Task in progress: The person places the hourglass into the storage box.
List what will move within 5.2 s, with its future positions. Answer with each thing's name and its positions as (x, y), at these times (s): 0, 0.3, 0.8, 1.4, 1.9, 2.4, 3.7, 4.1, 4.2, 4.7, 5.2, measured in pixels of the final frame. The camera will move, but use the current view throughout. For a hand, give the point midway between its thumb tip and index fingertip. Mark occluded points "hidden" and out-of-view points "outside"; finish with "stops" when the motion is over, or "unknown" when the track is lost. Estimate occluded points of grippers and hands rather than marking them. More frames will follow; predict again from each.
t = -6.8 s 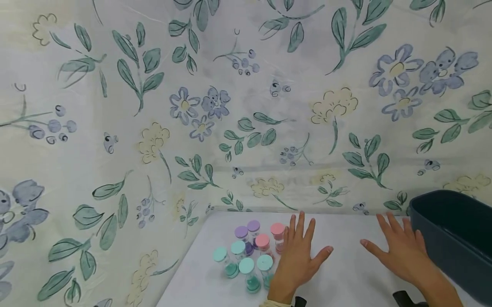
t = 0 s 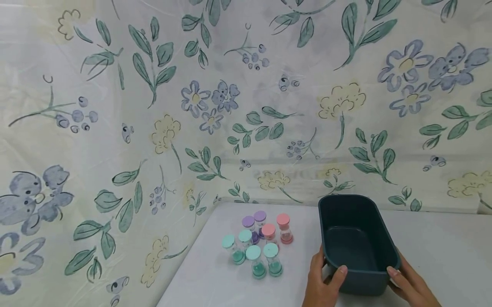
left hand: (321, 248) (319, 248) (318, 247) (319, 248) (319, 248) (316, 250) (313, 250) (300, 244) (294, 242) (231, 222) (212, 231)
right hand: (374, 248) (372, 248) (371, 246) (367, 244) (365, 244) (361, 246) stops

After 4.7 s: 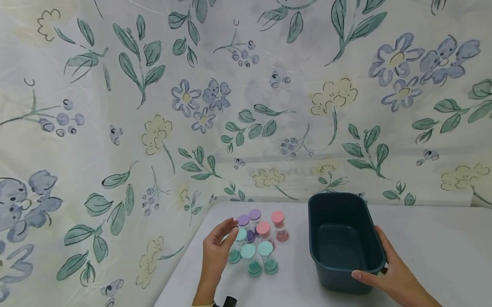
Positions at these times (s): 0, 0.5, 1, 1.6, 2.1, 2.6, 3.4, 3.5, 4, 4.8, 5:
mint green hourglass: (231, 252) (231, 252) (229, 248) (230, 248) (224, 246) (221, 234) (241, 211) (247, 208) (277, 197) (306, 198) (310, 199)
left hand: (224, 221) (207, 230) (211, 237) (214, 236) (207, 233) (204, 221) (224, 201) (229, 198) (259, 187) (290, 185) (295, 186)

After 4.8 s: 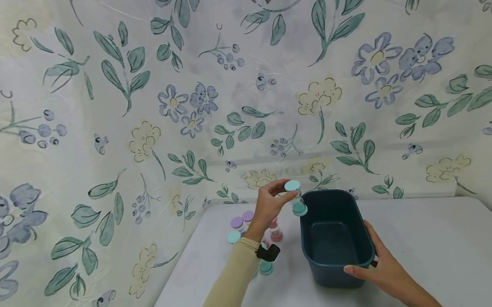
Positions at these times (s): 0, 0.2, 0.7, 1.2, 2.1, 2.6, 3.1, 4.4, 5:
dark teal storage box: (336, 238) (336, 238) (336, 238) (336, 238) (336, 238) (336, 238) (335, 238) (325, 237) (326, 235)
mint green hourglass: (296, 197) (300, 198) (306, 197) (316, 207) (319, 218) (319, 219) (318, 224) (312, 221) (310, 220)
left hand: (281, 185) (285, 186) (293, 186) (302, 195) (307, 208) (307, 213) (305, 216) (296, 215) (295, 213)
right hand: (341, 236) (341, 237) (341, 236) (341, 236) (341, 236) (341, 236) (341, 236) (330, 239) (331, 237)

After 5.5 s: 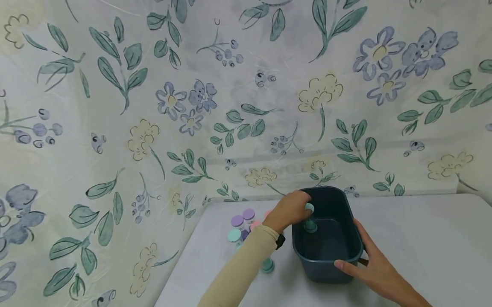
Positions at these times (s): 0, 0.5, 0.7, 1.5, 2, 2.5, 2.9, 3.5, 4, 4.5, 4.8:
mint green hourglass: (238, 241) (238, 241) (238, 241) (238, 241) (238, 243) (238, 242) (234, 243) (224, 223) (234, 207) (254, 196) (268, 194)
left hand: (295, 207) (270, 193) (252, 198) (215, 224) (222, 231) (224, 233) (219, 231) (208, 213) (217, 197) (236, 187) (251, 183)

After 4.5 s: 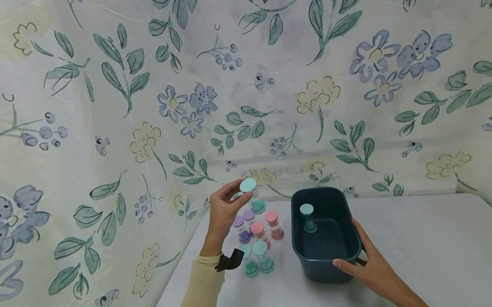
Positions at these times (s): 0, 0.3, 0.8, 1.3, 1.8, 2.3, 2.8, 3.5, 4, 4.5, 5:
mint green hourglass: (254, 196) (267, 194) (287, 196) (297, 203) (306, 212) (309, 220) (309, 225) (311, 230) stops
left hand: (236, 187) (251, 184) (271, 186) (282, 191) (293, 199) (297, 210) (298, 216) (299, 223) (296, 225) stops

